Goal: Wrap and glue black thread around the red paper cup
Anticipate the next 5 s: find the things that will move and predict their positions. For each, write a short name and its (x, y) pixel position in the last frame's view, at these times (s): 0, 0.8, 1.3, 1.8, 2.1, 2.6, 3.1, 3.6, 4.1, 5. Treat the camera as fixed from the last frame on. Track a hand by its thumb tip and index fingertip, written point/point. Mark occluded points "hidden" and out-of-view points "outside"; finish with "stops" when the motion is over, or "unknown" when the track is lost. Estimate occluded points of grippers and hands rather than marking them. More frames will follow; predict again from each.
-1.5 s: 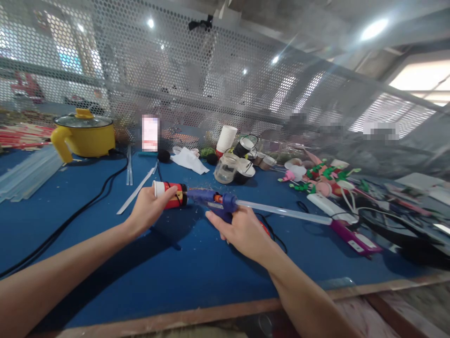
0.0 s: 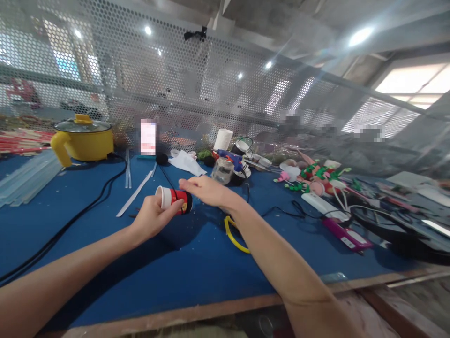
red paper cup: (174, 200) (177, 208) (180, 211) (183, 210) (183, 209) (182, 207) (175, 198) (177, 198) (179, 200) (182, 207)
left hand: (182, 202)/(172, 213) (183, 193)/(178, 203) (187, 199)/(182, 209) (189, 205)/(188, 215) (187, 208)/(183, 220) (186, 210)/(180, 224) (179, 190)/(180, 199) (178, 174)/(184, 191) (186, 187)/(183, 198) (189, 198)/(179, 211)

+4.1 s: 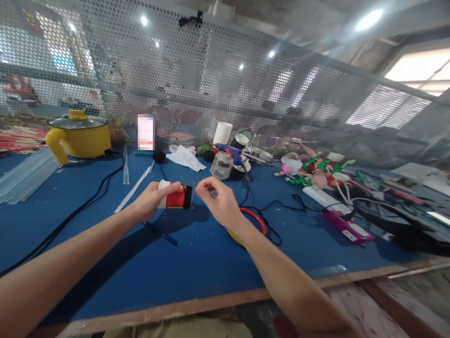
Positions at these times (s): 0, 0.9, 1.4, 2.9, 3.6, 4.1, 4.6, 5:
red paper cup: (175, 196) (178, 203) (181, 201) (175, 198) (175, 196) (174, 195) (169, 188) (168, 185)
blue hot glue gun: (230, 152) (230, 152) (230, 152) (230, 152) (230, 155) (235, 138) (212, 179) (208, 184)
left hand: (182, 182)/(180, 194) (185, 193)/(176, 207) (185, 195)/(176, 207) (184, 190)/(179, 197) (182, 193)/(172, 202) (181, 191)/(174, 199) (176, 184)/(168, 196) (176, 185)/(173, 194)
right hand: (194, 190)/(196, 192) (194, 193)/(178, 185) (200, 181)/(185, 180) (202, 181)/(207, 190) (229, 152)/(228, 158) (232, 150)/(232, 150) (204, 190)/(208, 197) (200, 194)/(208, 208)

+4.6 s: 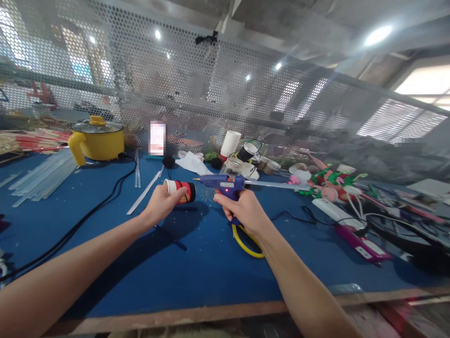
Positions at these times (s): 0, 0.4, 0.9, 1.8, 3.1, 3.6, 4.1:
blue hot glue gun: (224, 185) (220, 190) (219, 191) (219, 194) (216, 197) (213, 199) (211, 202)
right hand: (215, 195)/(218, 203) (211, 199)/(219, 214) (210, 199)/(222, 218) (209, 201)/(221, 221) (207, 203)/(214, 220) (205, 206)/(210, 218) (204, 209)/(207, 214)

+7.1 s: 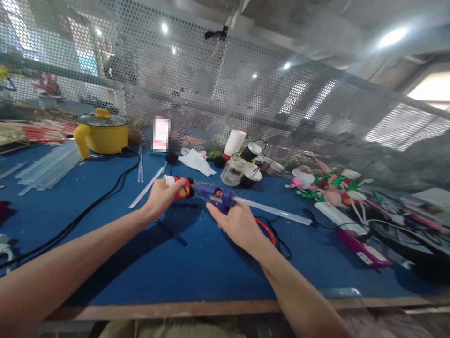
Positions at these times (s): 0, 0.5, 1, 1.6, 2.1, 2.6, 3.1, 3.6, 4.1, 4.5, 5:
red paper cup: (180, 188) (177, 186) (177, 185) (180, 187) (186, 190) (190, 191) (190, 196) (197, 200) (198, 198) (200, 194) (197, 193)
blue hot glue gun: (217, 196) (213, 199) (239, 172) (243, 161) stops
ball of black thread: (172, 158) (172, 158) (172, 158) (172, 158) (172, 158) (177, 160) (181, 166) stops
left hand: (187, 181)/(182, 189) (182, 175)/(180, 179) (180, 174)/(178, 177) (184, 177)/(184, 181) (194, 188)/(186, 196) (196, 186)/(194, 188) (196, 186)/(193, 192) (204, 196)/(200, 202) stops
right hand: (209, 203)/(211, 212) (207, 206)/(209, 212) (230, 178)/(234, 180) (237, 157)/(236, 159) unknown

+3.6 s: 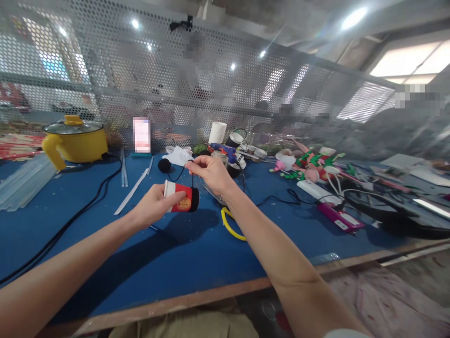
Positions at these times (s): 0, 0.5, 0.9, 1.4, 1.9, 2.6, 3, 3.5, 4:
red paper cup: (181, 198) (181, 196) (182, 192) (179, 192) (175, 197) (169, 195) (171, 196) (168, 194) (173, 201)
left hand: (187, 193)/(185, 200) (188, 194)/(186, 199) (189, 194)/(186, 198) (187, 196)/(183, 197) (180, 186)/(178, 190) (168, 181)/(172, 185) (175, 184)/(175, 190) (168, 174)/(175, 187) (178, 191)/(171, 205)
right hand: (185, 162)/(190, 170) (180, 171)/(185, 176) (179, 173)/(183, 177) (176, 175)/(182, 179) (172, 181)/(180, 186) (174, 197)/(187, 194) (179, 195)/(192, 197) (181, 199)/(191, 199) (192, 181)/(180, 178)

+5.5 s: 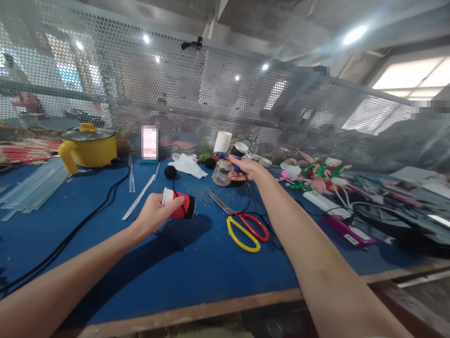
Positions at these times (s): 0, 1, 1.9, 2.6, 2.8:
red paper cup: (179, 205) (170, 195) stops
blue hot glue gun: (231, 163) (215, 192) (211, 197) stops
left hand: (185, 198)/(168, 212) (176, 193)/(162, 207) stops
right hand: (229, 157)/(229, 166) (204, 202)/(205, 205) (204, 207)/(209, 219) (204, 208)/(206, 215) (204, 209)/(206, 216)

